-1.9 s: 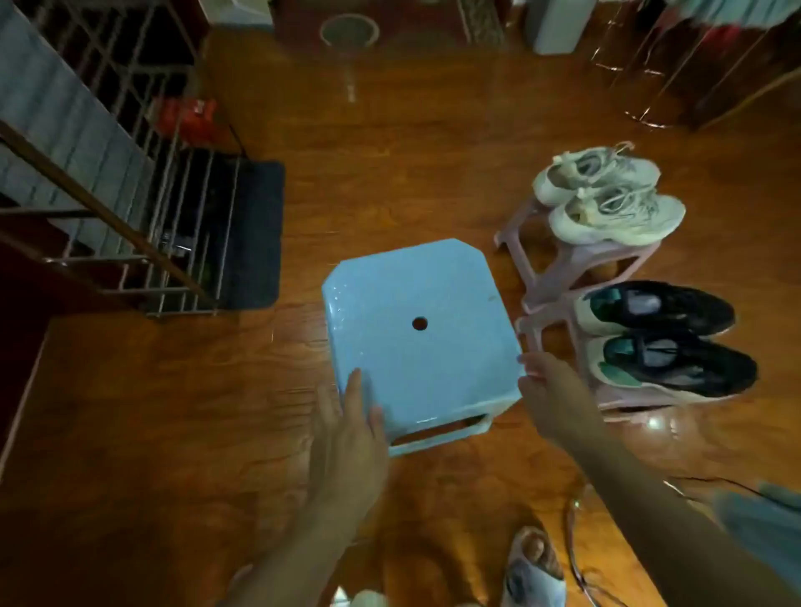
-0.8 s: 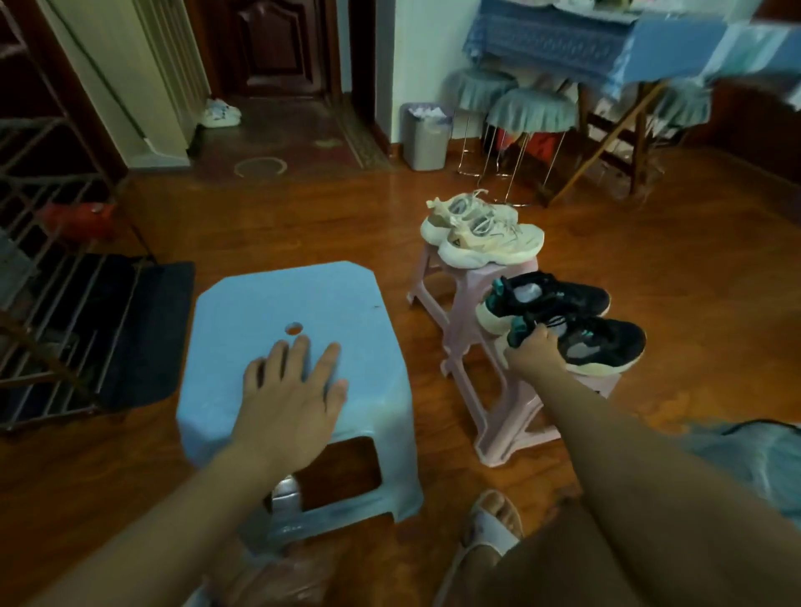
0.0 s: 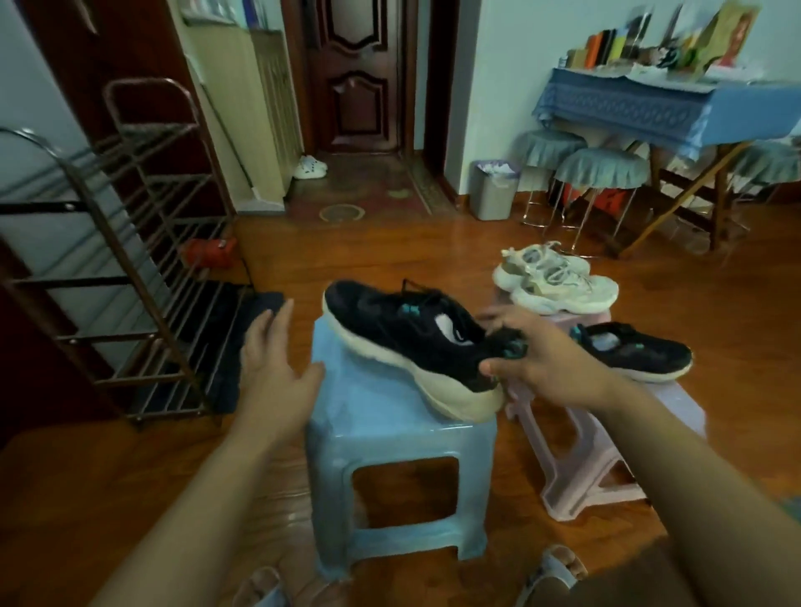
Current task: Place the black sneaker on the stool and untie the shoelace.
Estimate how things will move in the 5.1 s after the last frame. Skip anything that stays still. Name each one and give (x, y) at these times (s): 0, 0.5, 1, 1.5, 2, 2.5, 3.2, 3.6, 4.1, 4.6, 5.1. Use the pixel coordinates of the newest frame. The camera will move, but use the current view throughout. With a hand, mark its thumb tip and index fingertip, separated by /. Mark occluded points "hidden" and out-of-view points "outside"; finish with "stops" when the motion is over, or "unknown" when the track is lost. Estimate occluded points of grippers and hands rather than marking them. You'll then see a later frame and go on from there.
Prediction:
black sneaker: (416, 344) (411, 351) (401, 365) (399, 373) (421, 352) (413, 388) (412, 374) stops
black shoelace: (419, 300) (419, 300) (419, 300) (394, 296) (415, 262) (394, 265) (383, 291) (389, 283) (390, 276) (404, 265) (379, 286)
left hand: (320, 359)/(292, 301) (384, 400)/(360, 346) (392, 363)/(368, 313) (408, 341)/(394, 294) (406, 334)/(392, 284) (389, 329)/(382, 319) (386, 322)/(387, 302) (387, 317)/(393, 309) (377, 314)/(384, 314) (364, 313)/(375, 313) (375, 317)/(384, 312)
right hand: (483, 374)/(482, 356) (443, 312)/(456, 301) (416, 367)/(426, 345) (401, 313)/(411, 309) (448, 273)/(460, 279) (417, 290)/(431, 300) (416, 322)/(407, 334) (420, 327)/(407, 333) (401, 316)/(408, 331) (541, 259)/(546, 265) (394, 308)/(383, 300)

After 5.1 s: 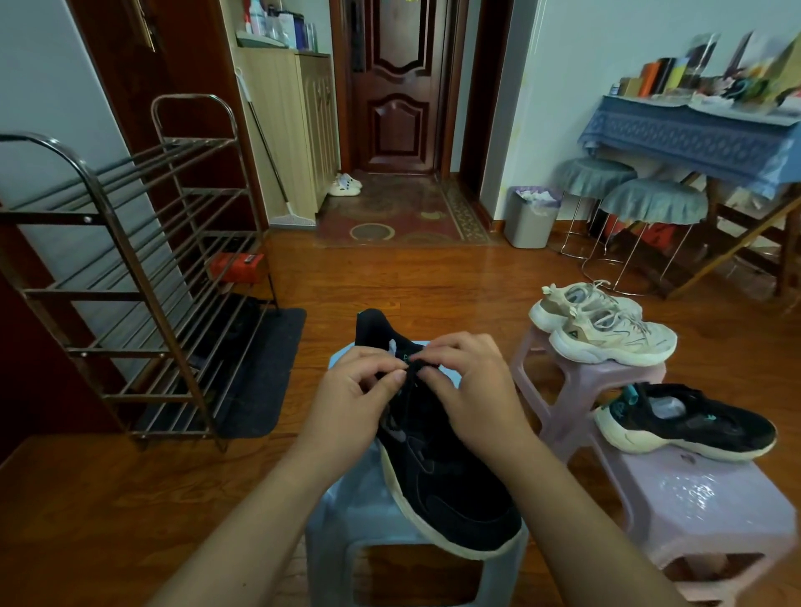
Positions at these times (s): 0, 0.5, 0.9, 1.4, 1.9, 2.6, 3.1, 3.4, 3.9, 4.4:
black sneaker: (436, 444) (436, 439) (429, 436) (425, 454) (421, 451) (422, 454) (428, 457) (430, 448) (431, 445) (433, 454)
black shoelace: (412, 373) (446, 352) (391, 331) (334, 401) (462, 378) (447, 384) (411, 394) (469, 406) (486, 434) (418, 422)
left hand: (400, 372)/(412, 369) (386, 369)/(401, 378) (337, 334)/(321, 337) (251, 395)/(236, 402) (412, 399)/(382, 344) (424, 421)/(408, 360) (418, 413)/(398, 359) (422, 413)/(392, 357) (421, 414)/(387, 352) (399, 428)/(414, 372)
right hand: (424, 363)/(411, 352) (549, 370)/(550, 347) (453, 343)/(460, 352) (415, 368)/(420, 353) (520, 351)/(514, 342) (463, 383)/(461, 390) (401, 398)/(417, 407) (516, 383)/(521, 439) (585, 457)/(598, 465) (426, 418)/(413, 389)

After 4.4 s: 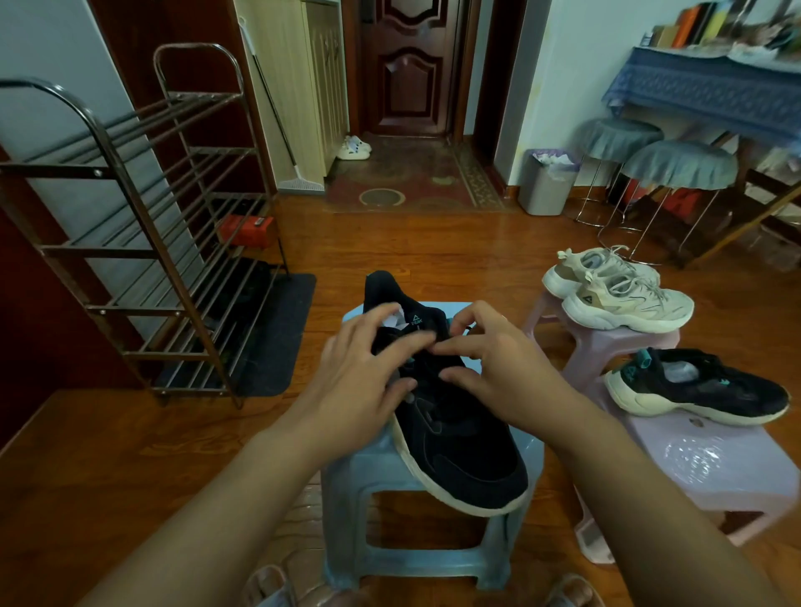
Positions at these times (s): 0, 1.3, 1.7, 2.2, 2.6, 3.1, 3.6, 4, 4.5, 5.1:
black sneaker: (446, 407) (443, 408) (445, 390) (451, 390) (439, 389) (446, 391) (447, 389) (448, 389) (450, 406) (442, 418)
black shoelace: (432, 375) (436, 367) (518, 397) (458, 381) (444, 370) (451, 365) (464, 368) (468, 369) (474, 381) (461, 396)
left hand: (413, 381)/(428, 327) (414, 377)/(412, 315) (417, 368)/(407, 306) (414, 383)/(422, 333) (425, 391)/(415, 334) (417, 392)/(414, 339) (410, 393)/(414, 343) (410, 392)/(414, 348) (425, 350)/(409, 332) (423, 362)/(409, 351)
right hand: (440, 372)/(427, 343) (416, 368)/(438, 376) (619, 483)/(629, 497) (481, 358)/(472, 340) (443, 338)/(462, 350) (490, 328)/(490, 349) (501, 337)/(497, 359) (542, 335)/(539, 341) (486, 354)/(492, 371) (460, 337)/(424, 338)

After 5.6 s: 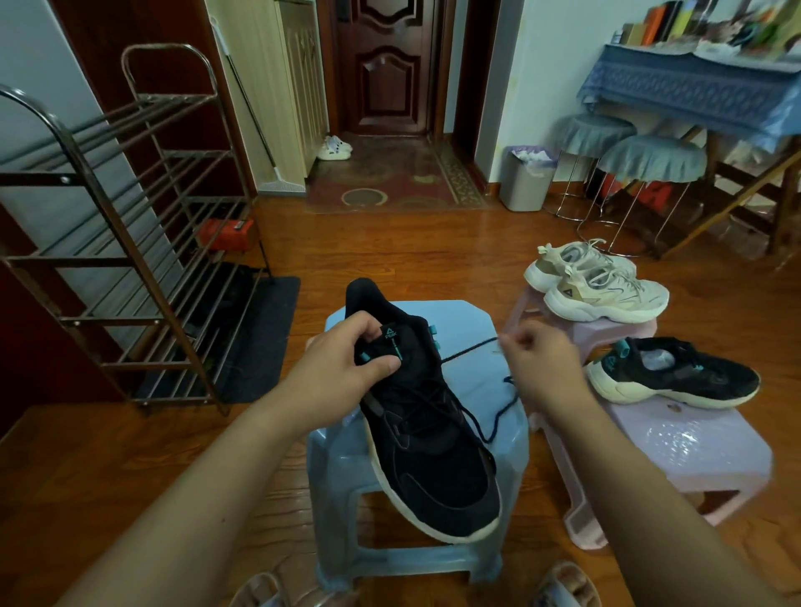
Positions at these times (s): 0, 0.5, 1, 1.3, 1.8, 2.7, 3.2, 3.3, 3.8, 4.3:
black sneaker: (423, 415) (419, 417) (416, 420) (418, 419) (421, 408) (435, 398) (434, 398) (433, 396) (445, 395) (440, 393)
black shoelace: (463, 388) (416, 398) (411, 395) (411, 397) (444, 393) (450, 384) (437, 383) (432, 380) (489, 373) (452, 411)
left hand: (398, 355)/(384, 348) (407, 352)/(400, 330) (385, 390)/(388, 320) (387, 389)/(390, 323) (367, 380)/(368, 323) (393, 373)/(390, 321) (408, 369)/(397, 317) (407, 370)/(398, 317) (397, 366)/(395, 315) (399, 377)/(399, 325)
right hand: (502, 339)/(501, 348) (402, 401)/(411, 387) (402, 386)/(393, 377) (405, 380)/(408, 388) (494, 434)/(520, 443) (461, 379)/(456, 379) (446, 391)/(440, 368) (443, 397)/(431, 375) (596, 360)/(589, 373) (498, 444)/(482, 452)

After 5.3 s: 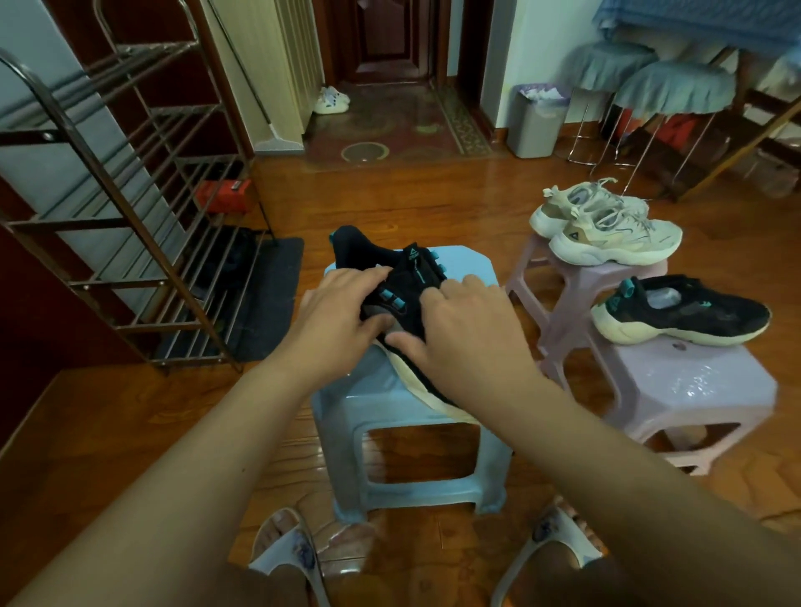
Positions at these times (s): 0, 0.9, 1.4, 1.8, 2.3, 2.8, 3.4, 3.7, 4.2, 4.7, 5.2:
black sneaker: (413, 319) (419, 312) (422, 316) (436, 318) (435, 332) (437, 350) (437, 350) (436, 351) (437, 350) (437, 354) (437, 343)
black shoelace: hidden hidden (400, 357) (434, 331) (430, 349) (441, 338) (447, 333) (442, 332) (443, 333) (427, 341) (453, 344)
left hand: (387, 311)/(389, 260) (390, 310)/(389, 261) (392, 307)/(391, 263) (392, 307)/(390, 262) (371, 315)/(381, 294) (386, 312)/(392, 292) (381, 316)/(399, 278) (381, 317)/(397, 280) (386, 314)/(400, 275) (389, 313)/(400, 272) (383, 311)/(394, 281)
right hand: (391, 331)/(440, 326) (413, 342)/(421, 326) (410, 346)/(448, 358) (419, 389)/(429, 400) (474, 280)/(448, 269) (434, 290)/(452, 319) (454, 311)/(463, 327) (447, 306)/(467, 325) (451, 312)/(463, 327) (454, 305)/(452, 300) (492, 350)/(506, 355)

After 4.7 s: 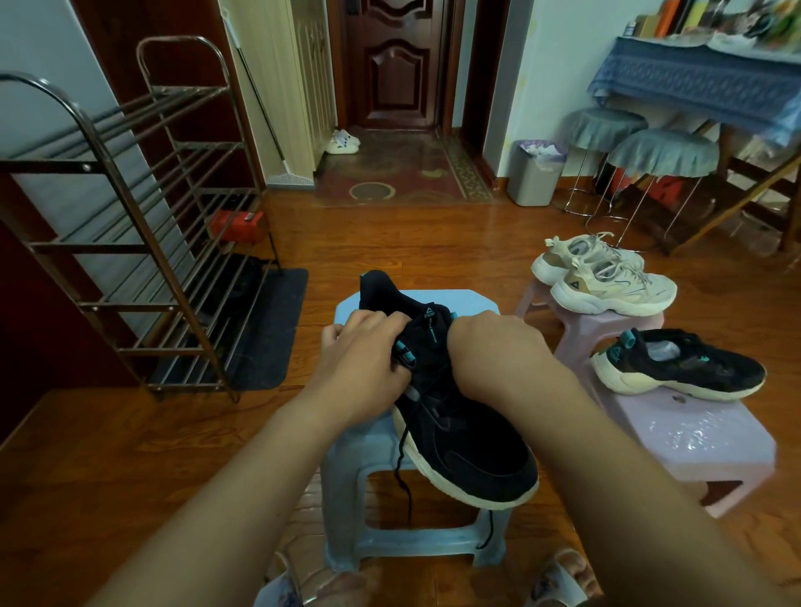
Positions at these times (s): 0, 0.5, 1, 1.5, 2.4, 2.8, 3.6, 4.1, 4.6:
black sneaker: (448, 398) (449, 387) (450, 387) (450, 388) (425, 362) (422, 352) (423, 360) (431, 365) (420, 357)
black shoelace: (441, 386) (466, 390) (486, 386) (497, 376) (507, 498) (454, 331) (468, 364) (506, 441) (453, 341)
left hand: (403, 355)/(415, 315) (397, 353)/(409, 324) (393, 354)/(410, 325) (388, 354)/(411, 325) (401, 357)/(396, 324) (410, 363)/(405, 334) (389, 352)/(381, 325) (386, 352)/(380, 323) (385, 358)/(384, 324)
right hand: (468, 351)/(467, 346) (504, 398)/(519, 404) (536, 387)/(546, 411) (577, 363)/(580, 364) (436, 358)/(451, 361) (443, 338)/(446, 358) (452, 400)/(449, 399) (535, 501)/(532, 512) (420, 380)/(448, 373)

